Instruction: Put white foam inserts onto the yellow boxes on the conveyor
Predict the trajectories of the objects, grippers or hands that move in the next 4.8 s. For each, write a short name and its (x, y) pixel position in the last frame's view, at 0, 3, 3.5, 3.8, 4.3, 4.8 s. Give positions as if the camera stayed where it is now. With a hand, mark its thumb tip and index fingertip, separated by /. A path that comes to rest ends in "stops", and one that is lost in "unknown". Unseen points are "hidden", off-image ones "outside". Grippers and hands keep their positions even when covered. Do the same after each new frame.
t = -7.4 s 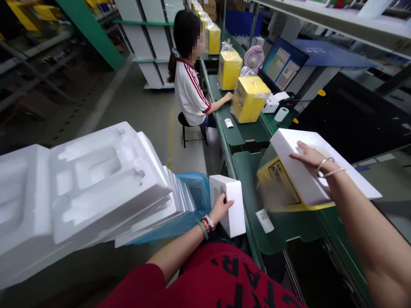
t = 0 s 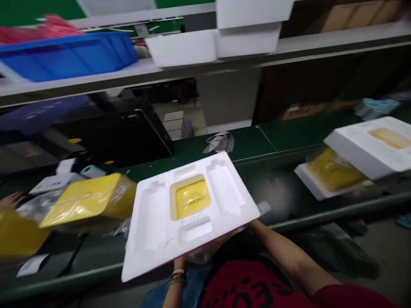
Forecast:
white foam insert with window: (191, 210) (317, 154) hidden hidden hidden hidden
yellow box in plastic wrap: (192, 198) (286, 180) hidden hidden hidden hidden

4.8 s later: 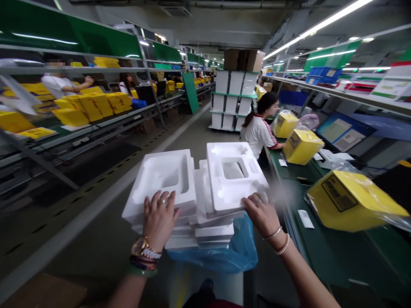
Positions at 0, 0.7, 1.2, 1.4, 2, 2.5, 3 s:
white foam insert with window: (234, 174) outside outside hidden hidden hidden outside
white foam insert with deep recess: (162, 182) (296, 199) (345, 269) (378, 289) outside (410, 299) (348, 256)
left hand: (176, 206)/(175, 194) outside outside outside outside outside outside/(385, 306)
right hand: (248, 204)/(243, 202) (351, 299)/(346, 294) outside unknown

